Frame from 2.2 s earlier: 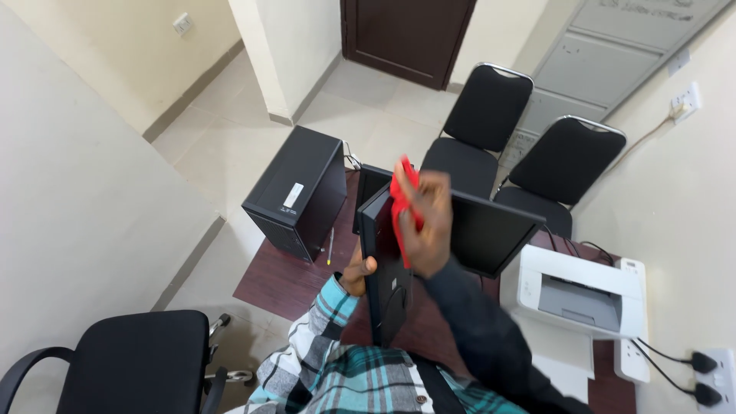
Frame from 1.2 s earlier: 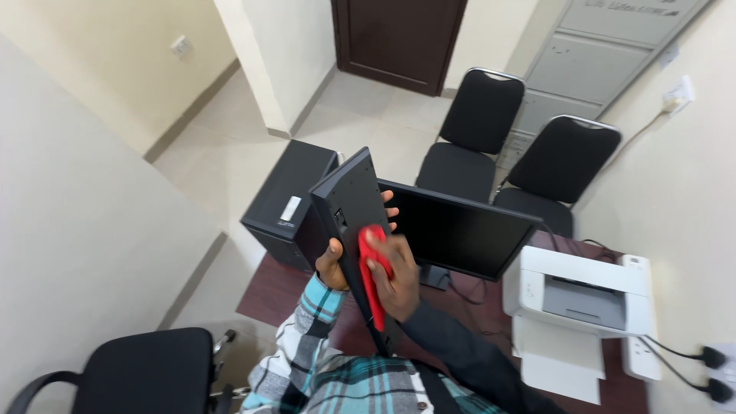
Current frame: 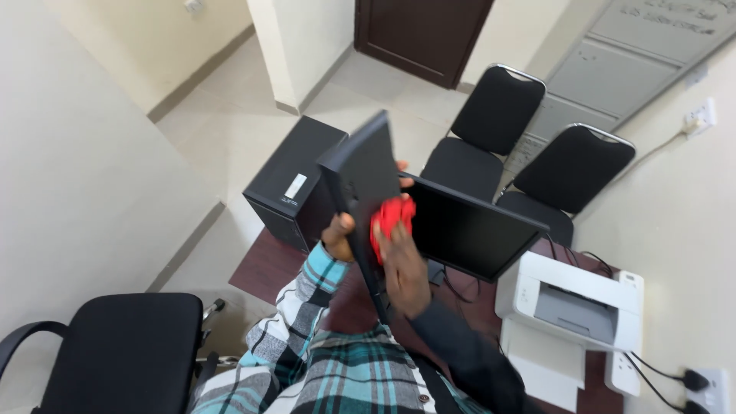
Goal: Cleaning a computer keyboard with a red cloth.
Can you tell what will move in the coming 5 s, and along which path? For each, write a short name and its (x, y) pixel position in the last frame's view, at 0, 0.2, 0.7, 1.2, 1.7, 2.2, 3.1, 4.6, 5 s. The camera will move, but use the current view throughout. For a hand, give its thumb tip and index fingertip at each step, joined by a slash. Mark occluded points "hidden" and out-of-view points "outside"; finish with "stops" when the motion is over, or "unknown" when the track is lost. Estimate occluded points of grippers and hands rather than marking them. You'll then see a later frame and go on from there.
black computer keyboard: (368, 209) (397, 250) (354, 184) (399, 220) (393, 273) (389, 260) (389, 273) (388, 270) (386, 264)
red cloth: (392, 222) (424, 140) (429, 253) (480, 272) (490, 218) (419, 234) (461, 205) (390, 249) (474, 223)
left hand: (352, 220)/(384, 159) (384, 236)/(398, 192) (339, 213)/(348, 129) (256, 232)/(317, 195) (378, 285)/(384, 273) (382, 262)/(391, 252) (358, 276)/(380, 265) (369, 270)/(382, 259) (376, 249)/(374, 262)
right hand: (392, 250)/(384, 225) (413, 186)/(408, 153) (437, 253)/(432, 241) (503, 224)/(486, 220) (480, 209)/(470, 210) (429, 246)/(421, 230) (464, 215)/(449, 198) (413, 267)/(387, 248) (469, 250)/(461, 225)

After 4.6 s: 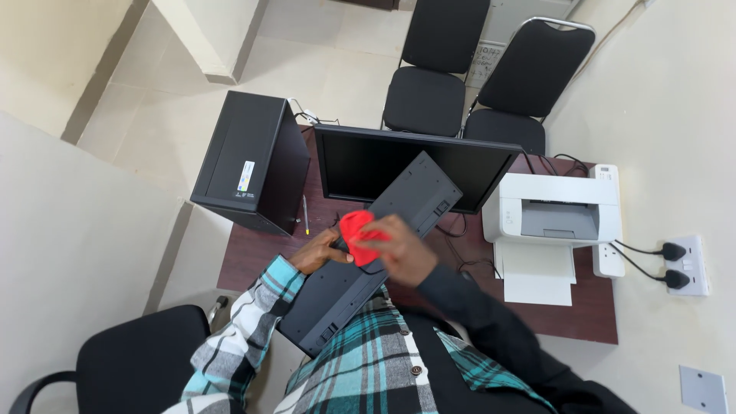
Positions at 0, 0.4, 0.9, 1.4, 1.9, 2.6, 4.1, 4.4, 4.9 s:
black computer keyboard: (368, 253) (364, 248) (368, 249) (371, 252) (371, 254) (367, 254) (355, 156) (388, 172) (401, 242)
red cloth: (361, 236) (442, 186) (461, 191) (458, 208) (468, 211) (437, 221) (414, 268) (484, 250) (480, 203)
left hand: (348, 259)/(359, 243) (349, 237)/(352, 247) (351, 237)/(348, 252) (356, 241)/(353, 252) (355, 243)/(358, 253) (353, 243)/(346, 257) (343, 181)/(355, 171) (384, 214)/(377, 229) (453, 224)/(433, 211)
right hand: (390, 247)/(358, 237) (444, 214)/(429, 192) (461, 196)/(452, 173) (448, 209)/(455, 188) (477, 190)/(479, 174) (439, 209)/(448, 203) (430, 227)/(423, 211) (466, 221)/(466, 210) (487, 222)/(483, 212)

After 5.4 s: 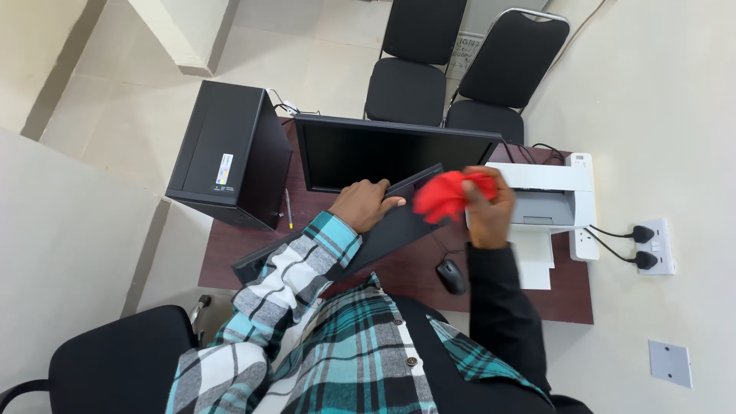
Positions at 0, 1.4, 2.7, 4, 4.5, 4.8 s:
black computer keyboard: (359, 236) (361, 247) (354, 249) (356, 234) (356, 229) (366, 198)
red cloth: (449, 194) (442, 189) (397, 199) (419, 196) (436, 171) (379, 222)
left hand: (404, 198)/(385, 190) (398, 210)/(380, 202) (383, 206)/(365, 208) (382, 195)/(367, 196) (380, 190)/(367, 190) (361, 153)/(356, 163)
right hand: (466, 185)/(474, 175) (438, 190)/(445, 177) (398, 203)/(402, 188) (421, 203)/(418, 173) (444, 174)/(432, 148) (384, 226)/(377, 202)

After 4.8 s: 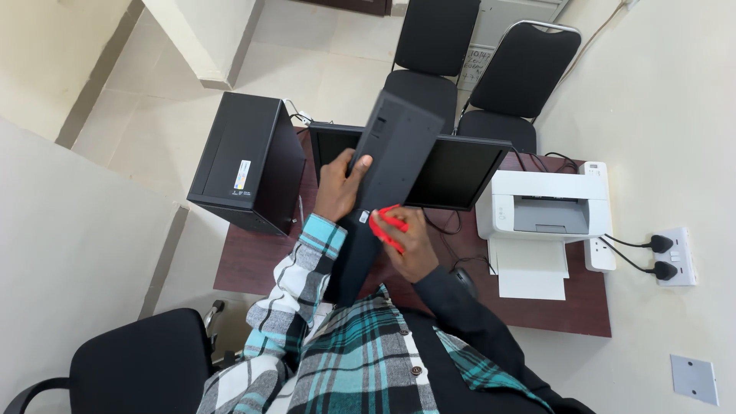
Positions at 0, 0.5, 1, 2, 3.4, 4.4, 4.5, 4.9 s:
black computer keyboard: (376, 202) (341, 160) (353, 161) (417, 227) (381, 224) (377, 241) (377, 239) (404, 228)
red cloth: (388, 227) (427, 245) (483, 212) (532, 160) (431, 234) (469, 200) (475, 198) (492, 187)
left hand: (372, 159)/(367, 169) (305, 135)/(321, 144) (289, 172)/(303, 150) (418, 216)/(400, 211) (371, 207)/(358, 212) (370, 223)/(361, 227) (371, 221)/(363, 227) (405, 252)/(387, 195)
right hand: (392, 231)/(386, 206) (433, 225)/(423, 218) (466, 207)/(474, 192) (517, 162)/(512, 158) (434, 225)/(438, 208) (478, 202)/(476, 180) (476, 203)/(478, 184) (487, 177)/(486, 168)

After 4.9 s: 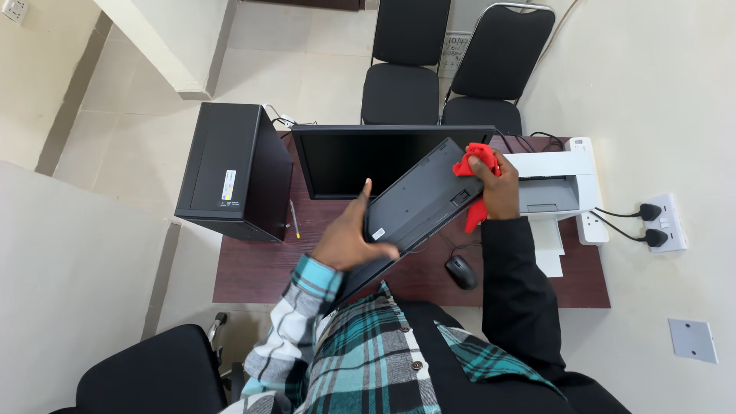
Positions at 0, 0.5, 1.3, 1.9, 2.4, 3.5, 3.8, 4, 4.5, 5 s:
black computer keyboard: (393, 221) (371, 224) (379, 232) (383, 232) (382, 236) (372, 241) (365, 244) stops
red cloth: (476, 170) (454, 183) (433, 224) (438, 225) (444, 147) (426, 162) (363, 223) (405, 178) (369, 206) (356, 220)
left hand: (396, 244)/(372, 189) (356, 260)/(374, 213) (340, 219)/(353, 234) (352, 217)/(367, 227) (368, 204)/(368, 220) (346, 217)/(342, 234) (346, 219)/(344, 229) (341, 218)/(339, 230) (338, 220)/(337, 230) (338, 225)/(339, 229)
right hand: (469, 161)/(468, 152) (457, 165)/(446, 164) (439, 189)/(429, 187) (455, 192)/(446, 189) (440, 154)/(445, 138) (436, 168)/(425, 161) (371, 234)/(364, 223) (418, 184)/(408, 180) (387, 208)/(370, 200) (356, 236)/(349, 223)

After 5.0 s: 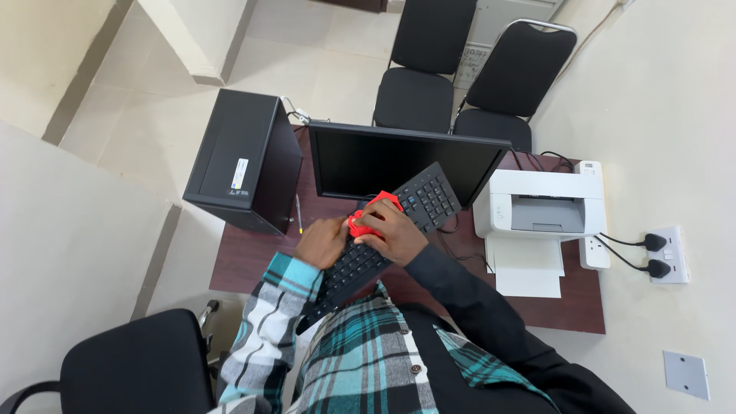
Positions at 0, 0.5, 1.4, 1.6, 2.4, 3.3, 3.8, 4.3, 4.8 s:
black computer keyboard: (374, 246) (377, 243) (382, 236) (383, 234) (383, 215) (395, 208) (400, 216) (393, 230) (385, 229)
red cloth: (370, 219) (410, 185) (437, 178) (426, 181) (403, 216) (448, 179) (443, 188) (439, 175) (412, 172)
left hand: (351, 222)/(350, 226) (356, 218)/(353, 233) (355, 213)/(353, 227) (355, 211)/(354, 227) (348, 196)/(351, 209) (369, 212)/(371, 216) (339, 208)/(336, 219) (363, 182)/(386, 176) (354, 188)/(371, 170)
right hand: (369, 235)/(362, 221) (396, 217)/(380, 201) (434, 173)/(426, 159) (425, 188)/(418, 169) (417, 219)/(398, 206) (446, 169)/(457, 160) (427, 177)/(443, 168) (435, 161)/(444, 150) (411, 162)/(411, 151)

